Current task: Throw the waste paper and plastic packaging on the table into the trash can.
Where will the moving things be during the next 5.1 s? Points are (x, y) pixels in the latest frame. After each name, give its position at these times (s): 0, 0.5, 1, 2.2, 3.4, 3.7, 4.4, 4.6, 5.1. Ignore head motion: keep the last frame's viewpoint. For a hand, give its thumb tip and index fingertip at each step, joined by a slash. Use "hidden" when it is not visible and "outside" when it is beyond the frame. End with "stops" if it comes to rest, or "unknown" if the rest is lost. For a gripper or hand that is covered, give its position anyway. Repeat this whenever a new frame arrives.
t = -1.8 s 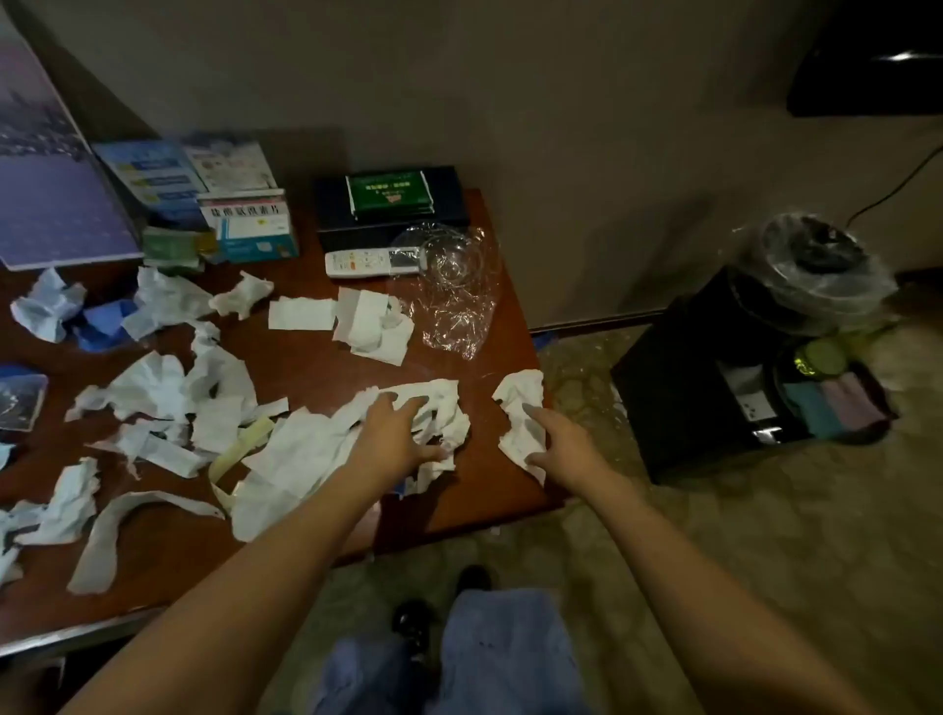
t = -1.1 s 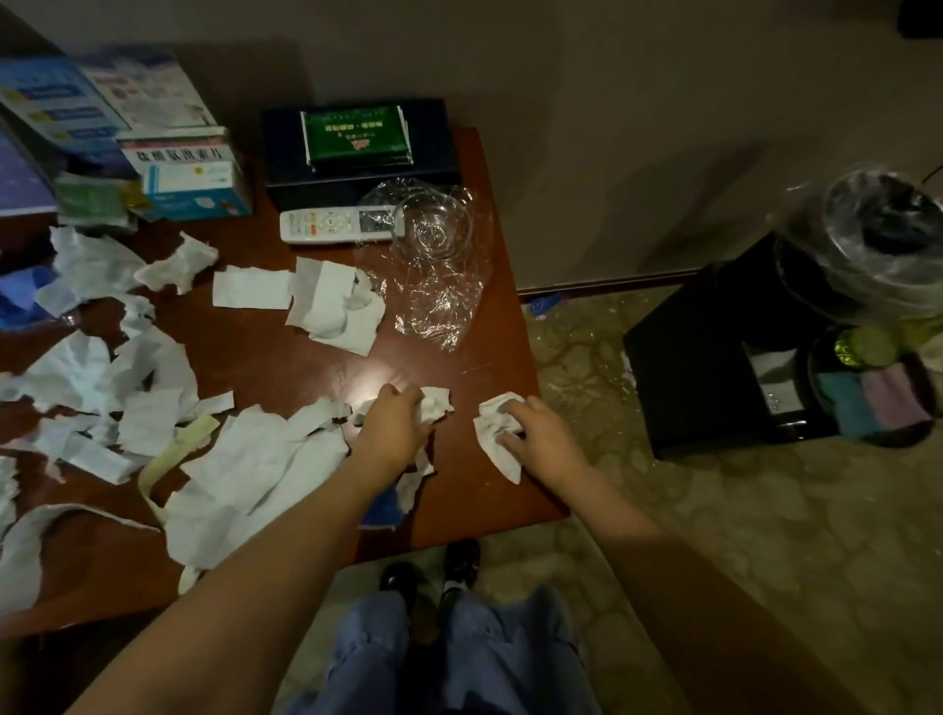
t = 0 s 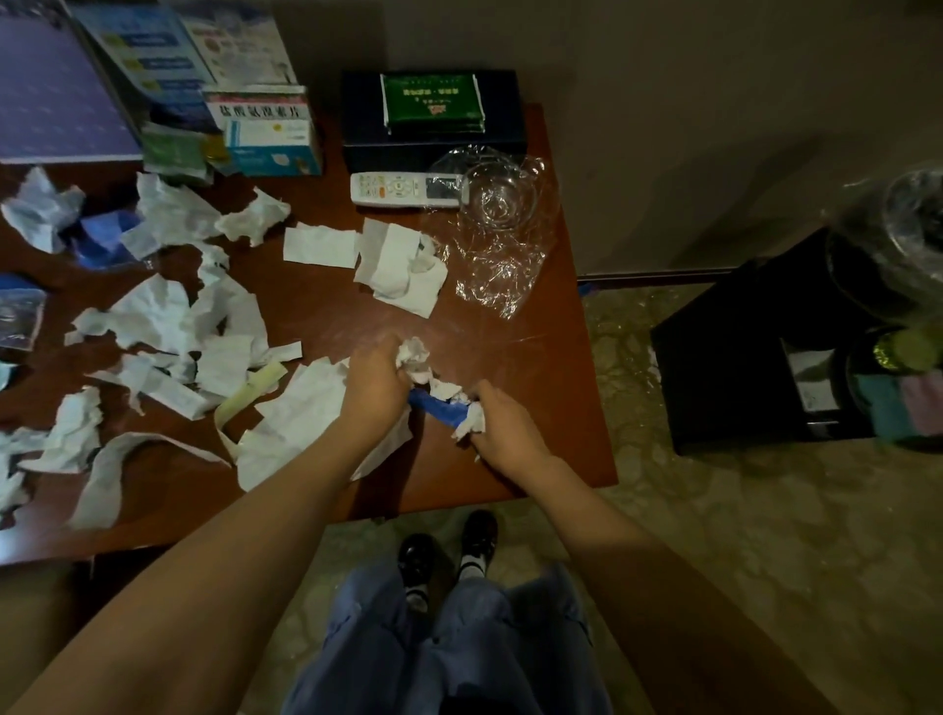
crumpled white tissue: (411, 358) (416, 346) (627, 246) outside (922, 232) stops
crumpled white tissue: (471, 419) (533, 386) (714, 322) outside outside stops
blue plastic wrapper: (439, 407) (506, 364) (698, 313) outside outside stops
left hand: (393, 366)/(397, 358) (429, 353)/(421, 346) (650, 255)/(624, 247) outside outside outside (495, 551)/(457, 510) (444, 526)/(411, 483) (420, 333)/(391, 291)
right hand: (471, 431)/(466, 397) (523, 395)/(533, 385) (700, 329)/(703, 310) outside outside outside (609, 484)/(584, 420) (577, 468)/(552, 394) (511, 297)/(502, 216)

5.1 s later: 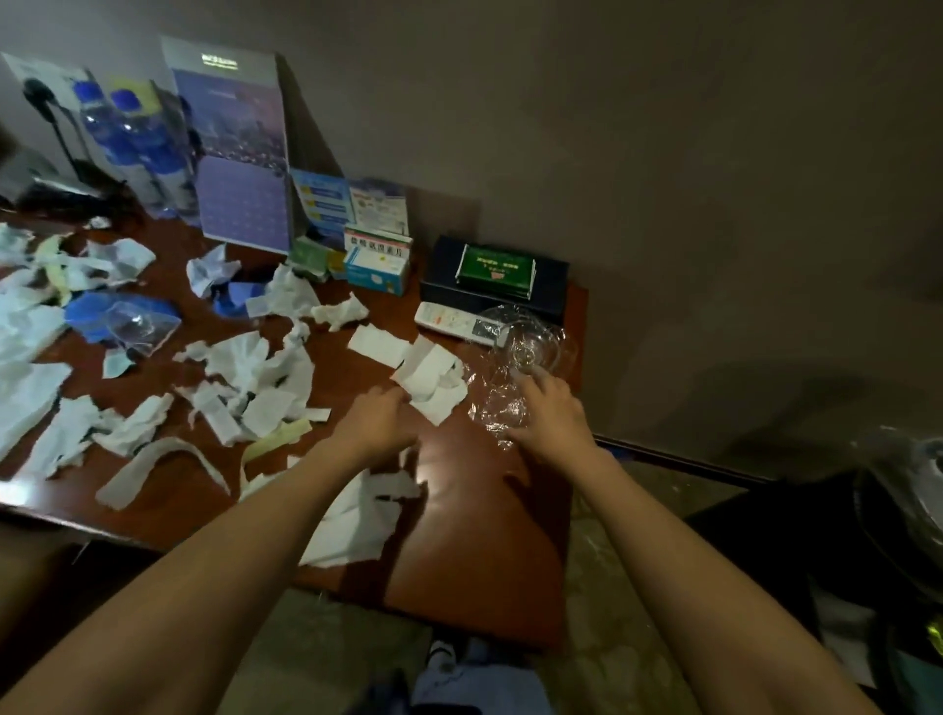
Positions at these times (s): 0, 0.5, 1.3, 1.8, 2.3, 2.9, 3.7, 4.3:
clear plastic packaging: (504, 395) (498, 382) (503, 397) (501, 393) (488, 414) (592, 463) outside outside
folded white tissue: (433, 379) (437, 375) (441, 390) (439, 368) (421, 372) (529, 397) outside outside
left hand: (417, 432)/(409, 393) (433, 397)/(432, 345) (426, 382)/(438, 380) (456, 368)/(439, 384) (421, 369)/(430, 362) (535, 402)/(540, 402) outside outside
right hand: (501, 428)/(513, 362) (481, 408)/(509, 358) (507, 364)/(509, 366) (510, 370)/(514, 369) (506, 411)/(501, 381) (585, 443)/(594, 446) outside outside

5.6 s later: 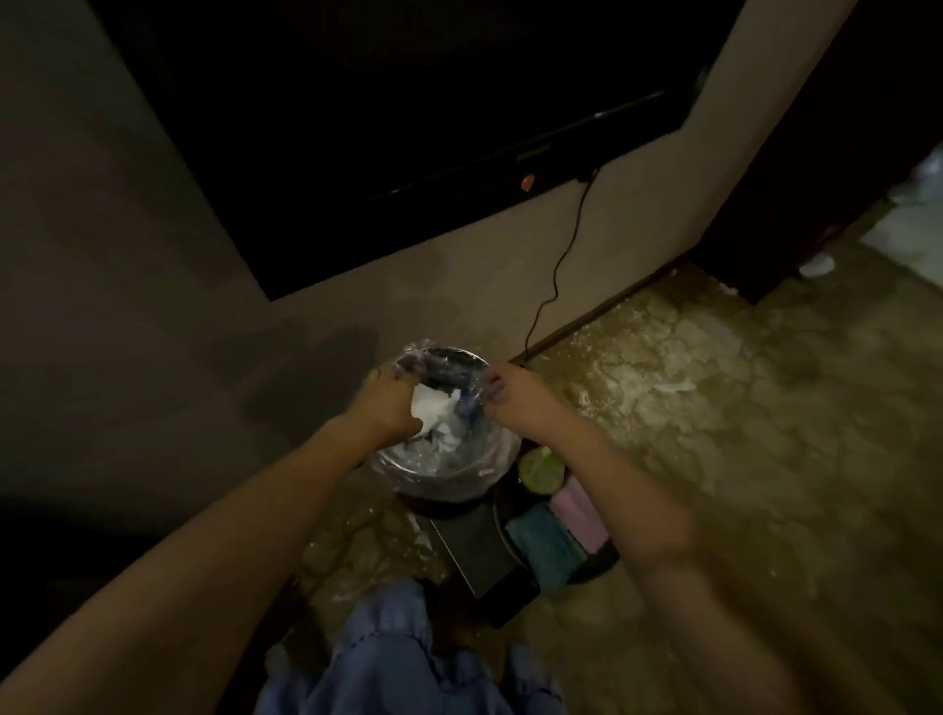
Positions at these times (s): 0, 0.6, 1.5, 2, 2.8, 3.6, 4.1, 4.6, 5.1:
clear plastic packaging: (474, 386) (442, 519) hidden hidden hidden hidden hidden hidden hidden
left hand: (422, 419)/(415, 375) outside/(85, 701) unknown
right hand: (482, 404)/(481, 386) (260, 681)/(247, 634) outside outside outside outside outside outside outside

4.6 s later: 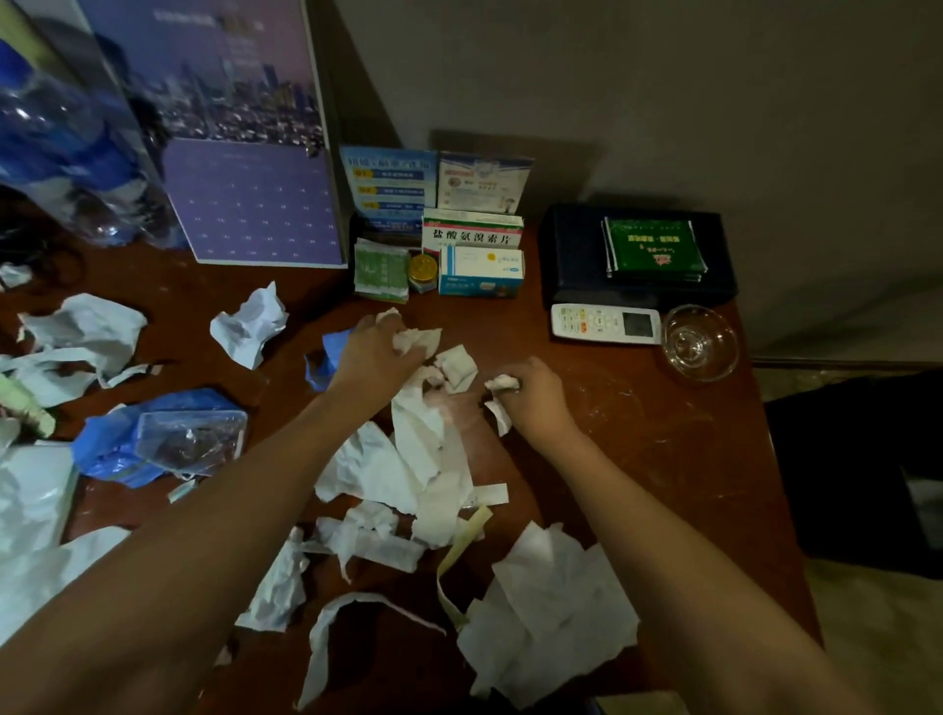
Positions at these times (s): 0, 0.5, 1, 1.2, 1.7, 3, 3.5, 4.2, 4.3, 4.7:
small rectangular white paper: (501, 398) (652, 431) outside outside outside outside outside outside hidden hidden
crumpled white tissue: (410, 339) (534, 297) outside outside outside outside outside outside stops
left hand: (418, 342)/(400, 322) (548, 292)/(533, 292) outside outside outside outside outside outside outside outside
right hand: (506, 387)/(498, 382) (657, 424)/(650, 415) outside outside outside outside outside outside outside outside

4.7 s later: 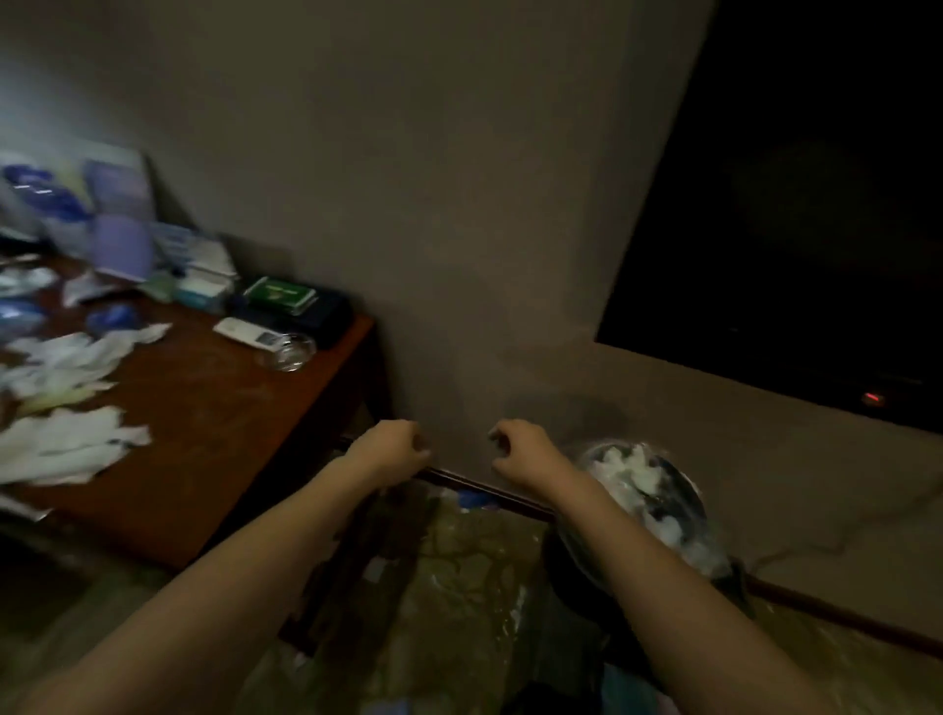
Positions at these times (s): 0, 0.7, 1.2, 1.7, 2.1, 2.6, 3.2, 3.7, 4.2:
large white tissue sheet: (62, 445) (62, 445) (62, 445) (62, 445) (62, 445) (56, 445) (73, 406) (37, 413) (62, 427)
yellowish paper strip with tissue scraps: (59, 398) (59, 398) (59, 398) (59, 398) (59, 398) (59, 398) (61, 387) (24, 367) (24, 376)
left hand: (430, 447)/(425, 444) outside outside (4, 400)/(17, 400) (40, 418)/(70, 401) (20, 461)/(63, 417) (47, 385)/(84, 382) (34, 351)/(29, 345) (19, 369)/(28, 368)
right hand: (494, 456)/(488, 432) outside outside (67, 398)/(81, 396) (74, 426)/(112, 410) (69, 426)/(130, 407) (110, 423)/(100, 409) (62, 380)/(89, 383) (48, 434)/(67, 424)

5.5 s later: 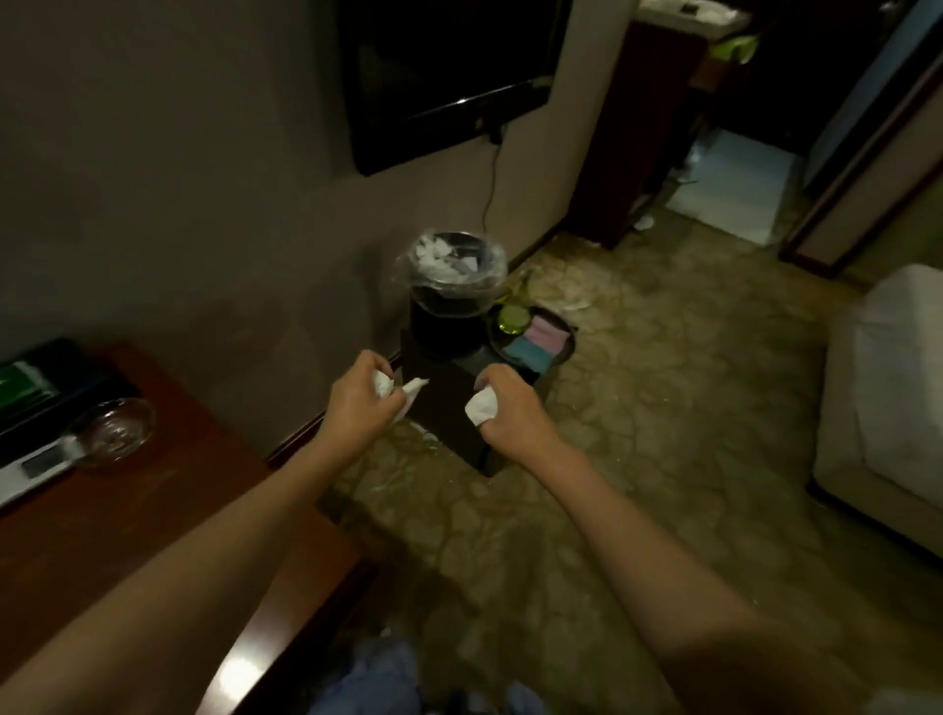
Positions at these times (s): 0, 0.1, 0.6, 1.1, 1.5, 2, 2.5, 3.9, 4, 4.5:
large white tissue sheet: (482, 405) (509, 392) (546, 297) (537, 232) (500, 225) (467, 249) (474, 241) hidden hidden hidden
yellowish paper strip with tissue scraps: (396, 388) (427, 369) (489, 270) (482, 221) (446, 228) (439, 249) (453, 253) hidden hidden hidden
left hand: (401, 384)/(391, 371) (434, 364)/(425, 349) (496, 264)/(489, 257) (497, 214)/(492, 207) (458, 215)/(454, 209) (437, 243)/(434, 230) (462, 236)/(450, 234) outside outside outside
right hand: (481, 418)/(476, 388) (507, 404)/(503, 376) (541, 298)/(540, 286) (531, 232)/(532, 228) (492, 222)/(496, 223) (463, 249)/(468, 237) (474, 229)/(473, 228) (307, 576)/(252, 575) (271, 664)/(210, 668) outside

